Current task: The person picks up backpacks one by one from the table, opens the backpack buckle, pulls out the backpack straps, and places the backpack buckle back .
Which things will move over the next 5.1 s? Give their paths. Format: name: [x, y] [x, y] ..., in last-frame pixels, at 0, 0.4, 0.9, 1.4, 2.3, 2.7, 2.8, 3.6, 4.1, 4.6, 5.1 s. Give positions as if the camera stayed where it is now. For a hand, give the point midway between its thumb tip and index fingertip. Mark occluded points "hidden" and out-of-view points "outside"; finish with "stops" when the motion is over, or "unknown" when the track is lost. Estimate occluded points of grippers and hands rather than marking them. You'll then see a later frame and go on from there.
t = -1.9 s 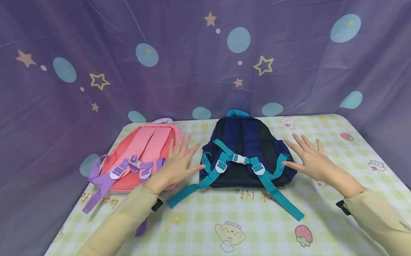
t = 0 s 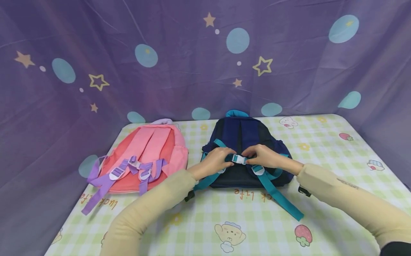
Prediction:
right hand: [239, 158] [237, 160] [237, 159] [238, 158] [240, 159] [242, 159] [244, 159] [256, 159] [256, 161] [253, 161] [246, 152]

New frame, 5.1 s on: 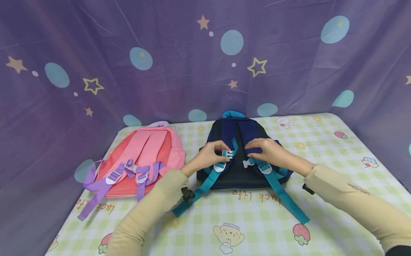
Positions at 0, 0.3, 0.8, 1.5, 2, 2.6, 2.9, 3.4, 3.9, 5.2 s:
right hand: [242, 152] [238, 151] [234, 153] stops

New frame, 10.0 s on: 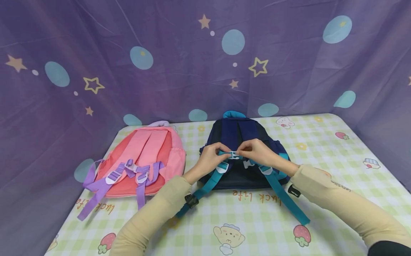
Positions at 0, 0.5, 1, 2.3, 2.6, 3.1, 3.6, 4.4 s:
left hand: [226, 154] [226, 157] [227, 162] [228, 157] [228, 158] [228, 160] [228, 163] [227, 164]

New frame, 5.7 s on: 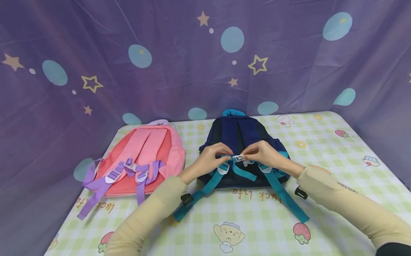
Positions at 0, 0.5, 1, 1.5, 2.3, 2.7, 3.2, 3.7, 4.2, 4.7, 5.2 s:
left hand: [227, 157] [229, 155] [229, 156] [227, 155] [225, 152] [223, 152] [220, 151] [220, 151] [221, 152] [224, 154] [223, 157]
right hand: [238, 157] [238, 158] [237, 158] [237, 158] [242, 162] [243, 163] [247, 166] [249, 170] [251, 171] [249, 170] [252, 163]

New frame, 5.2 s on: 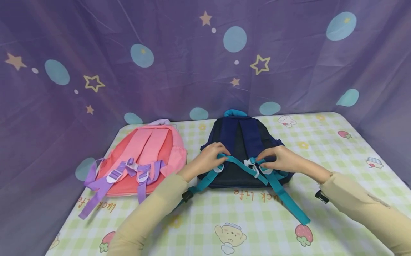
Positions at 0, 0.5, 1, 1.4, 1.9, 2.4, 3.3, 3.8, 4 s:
navy backpack with teal straps: [245, 151] [244, 151] [244, 151] [245, 151] [250, 150] [265, 148] [291, 147] [301, 147] [302, 147]
left hand: [224, 158] [212, 163] [207, 173] [208, 174] [216, 174] [233, 172] [263, 171] [274, 171] [276, 171]
right hand: [254, 164] [265, 162] [268, 170] [269, 174] [276, 173] [293, 171] [324, 168] [336, 169] [339, 169]

